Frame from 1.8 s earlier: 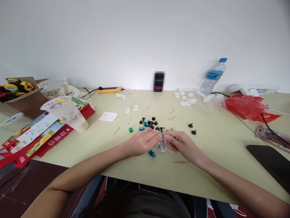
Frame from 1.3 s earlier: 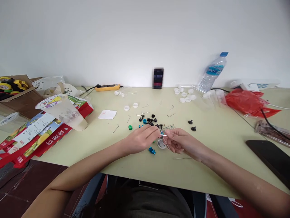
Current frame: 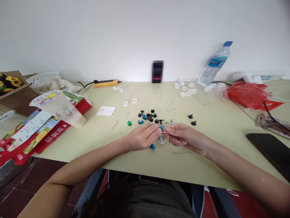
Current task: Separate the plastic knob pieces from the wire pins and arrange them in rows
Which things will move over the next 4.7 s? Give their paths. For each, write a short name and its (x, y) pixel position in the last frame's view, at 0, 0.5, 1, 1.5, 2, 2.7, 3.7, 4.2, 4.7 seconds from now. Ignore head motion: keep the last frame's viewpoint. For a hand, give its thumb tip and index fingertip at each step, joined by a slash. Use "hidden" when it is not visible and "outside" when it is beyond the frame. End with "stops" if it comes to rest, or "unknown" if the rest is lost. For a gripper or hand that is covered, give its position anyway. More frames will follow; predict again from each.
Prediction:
blue knob: (161, 130) (156, 135) (149, 129) (144, 125) (138, 120) hidden (136, 116) (136, 116) hidden
black knob: hidden hidden hidden hidden hidden (169, 113) (189, 114) stops
left hand: (158, 134)/(159, 134) (162, 129)/(162, 137) (165, 132)/(160, 139) (149, 127)/(149, 128) (138, 121)/(139, 119) (148, 109)/(152, 108) (205, 150)/(206, 146) (236, 187)/(269, 165) (165, 116)/(170, 114)
right hand: (167, 124)/(166, 141) (177, 133)/(166, 132) (176, 128)/(168, 130) (172, 122)/(170, 126) (172, 122)/(175, 129) (172, 110)/(170, 113) unknown

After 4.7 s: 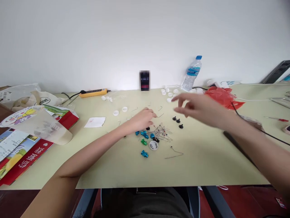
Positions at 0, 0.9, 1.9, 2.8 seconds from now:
black knob: (178, 121) hidden (173, 115) hidden
left hand: (154, 122)/(159, 120) (147, 116)/(148, 117) (155, 112)/(157, 113) (141, 120)/(143, 123)

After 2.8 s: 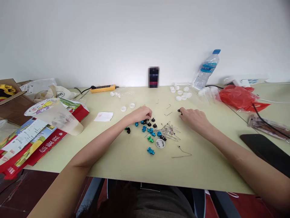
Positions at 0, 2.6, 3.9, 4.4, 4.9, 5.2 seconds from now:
black knob: hidden (182, 123) (188, 122) (188, 122) hidden hidden
left hand: (148, 117)/(150, 120) (181, 124)/(184, 125) (182, 121)/(184, 117) (184, 127)/(185, 120) (192, 128)/(191, 119) (191, 122)/(191, 117)
right hand: (182, 115)/(184, 116) outside/(281, 150) unknown

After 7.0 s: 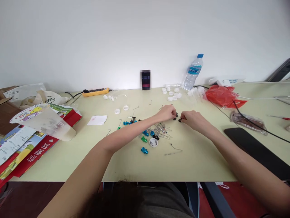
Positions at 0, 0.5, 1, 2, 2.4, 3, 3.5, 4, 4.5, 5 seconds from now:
black knob: hidden hidden hidden hidden (140, 115) (144, 117) (163, 120) (173, 123) (183, 126) (183, 126)
left hand: (174, 117)/(176, 118) (173, 115)/(176, 112) (135, 117)/(137, 116) (138, 117)/(139, 118) (139, 117)/(141, 117) (143, 115)/(145, 118) (164, 120)/(163, 121) (168, 125)/(170, 123) (171, 137)/(170, 131) (137, 114)/(139, 115)
right hand: (185, 119)/(184, 122) (182, 120)/(184, 123) (166, 120)/(163, 122) (185, 122)/(185, 126) (218, 131)/(210, 128) (282, 164)/(263, 146) (202, 144)/(195, 138) (182, 133)/(183, 135) (189, 126)/(187, 124) (146, 124)/(144, 126)

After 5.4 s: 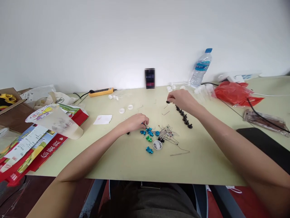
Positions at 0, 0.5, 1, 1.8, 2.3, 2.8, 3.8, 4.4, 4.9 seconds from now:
black knob: (168, 102) (179, 103) (179, 104) hidden hidden hidden hidden hidden hidden
black knob: (145, 125) (155, 117) (175, 126) (195, 136) (194, 134) (193, 132) (192, 130) stops
black knob: hidden hidden hidden (136, 120) (137, 119) (167, 129) (198, 138) stops
black knob: (128, 131) (128, 131) (128, 131) (128, 131) (128, 131) (128, 131) (127, 131) (164, 150) (180, 109)
left hand: (145, 127)/(146, 127) (155, 120)/(159, 119) (175, 124)/(178, 125) (137, 113)/(139, 115) (138, 119)/(139, 121) (166, 127)/(165, 130) (126, 129)/(131, 132) (165, 152)/(164, 149) (174, 165)/(176, 137)
right hand: (169, 99)/(169, 102) (183, 101)/(183, 103) (195, 125)/(198, 130) (199, 135)/(200, 139) (192, 130)/(196, 132) (176, 138)/(176, 129) (202, 136)/(201, 135) (163, 156)/(158, 147) (181, 110)/(181, 109)

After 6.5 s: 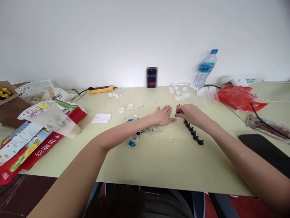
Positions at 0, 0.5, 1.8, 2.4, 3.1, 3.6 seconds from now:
green knob: (130, 131) (129, 131) (131, 119) (150, 116) (171, 113) (171, 113)
blue knob: (129, 123) (129, 123) (129, 123) (129, 123) (129, 123) (126, 115)
black knob: (176, 115) (171, 111) (170, 109) stops
left hand: (177, 118)/(172, 107) (157, 112)/(156, 102) (132, 122)/(132, 120) (172, 116)/(170, 116) (129, 117)/(128, 117) (127, 118)/(129, 116)
right hand: (178, 113)/(179, 115) (175, 109)/(172, 110) (176, 108)/(177, 110) (176, 108)/(174, 106) (172, 108)/(169, 108) (149, 118)/(144, 117)

